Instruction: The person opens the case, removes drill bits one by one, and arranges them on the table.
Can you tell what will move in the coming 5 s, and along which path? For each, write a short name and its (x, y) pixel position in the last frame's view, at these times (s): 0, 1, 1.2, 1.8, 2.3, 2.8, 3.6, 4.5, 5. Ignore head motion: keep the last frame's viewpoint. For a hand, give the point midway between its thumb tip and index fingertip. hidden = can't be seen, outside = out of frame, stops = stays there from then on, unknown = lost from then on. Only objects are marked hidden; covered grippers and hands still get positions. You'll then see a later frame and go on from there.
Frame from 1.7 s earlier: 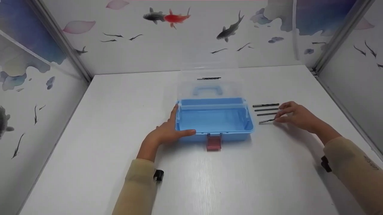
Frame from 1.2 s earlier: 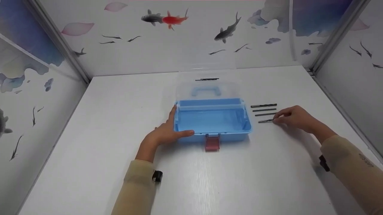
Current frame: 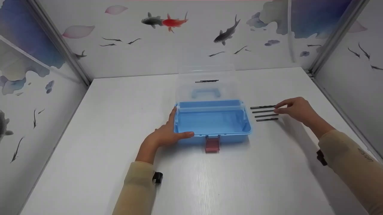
right hand: (275, 110) (265, 87) (260, 84) (238, 78) (223, 74) (217, 75) (215, 83) stops

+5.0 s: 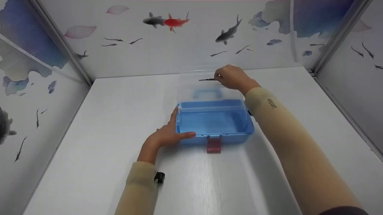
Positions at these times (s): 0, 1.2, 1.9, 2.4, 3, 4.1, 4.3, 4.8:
dark metal drill bit: (208, 79) (211, 71) (217, 69) (221, 69) (228, 73) (241, 82) (243, 83) (246, 88)
right hand: (218, 81) (222, 73) (228, 70) (233, 70) (239, 73) (252, 84) (253, 85) (258, 90)

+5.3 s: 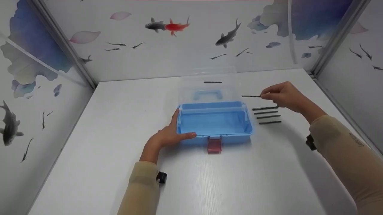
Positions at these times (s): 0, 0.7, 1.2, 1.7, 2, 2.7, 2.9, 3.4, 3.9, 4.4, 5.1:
dark metal drill bit: (252, 96) (264, 109) (267, 121) (269, 125) (270, 127) stops
right hand: (263, 97) (274, 110) (276, 120) (279, 123) (279, 124) (279, 127) (279, 127) (279, 127) (278, 121) (274, 103) (260, 82)

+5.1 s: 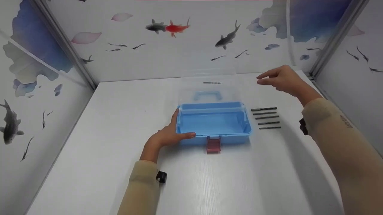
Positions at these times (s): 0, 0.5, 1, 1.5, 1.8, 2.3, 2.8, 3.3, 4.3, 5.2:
short dark metal drill bit: (212, 83) (212, 83) (212, 83) (212, 83) (212, 83) (212, 83) (211, 83) (212, 83) (212, 76) (215, 73)
right hand: (259, 82) (245, 76) (234, 76) (223, 79) (220, 83) (220, 86) (219, 86) (219, 85) (221, 78) (224, 75)

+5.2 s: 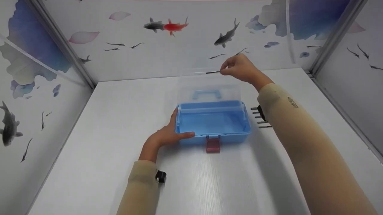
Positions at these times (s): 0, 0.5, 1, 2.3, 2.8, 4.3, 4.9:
short dark metal drill bit: (214, 72) (216, 70) (224, 74) (245, 95) (254, 102) (266, 124) (268, 131)
right hand: (223, 74) (226, 71) (233, 75) (256, 97) (264, 103) (275, 125) (277, 131)

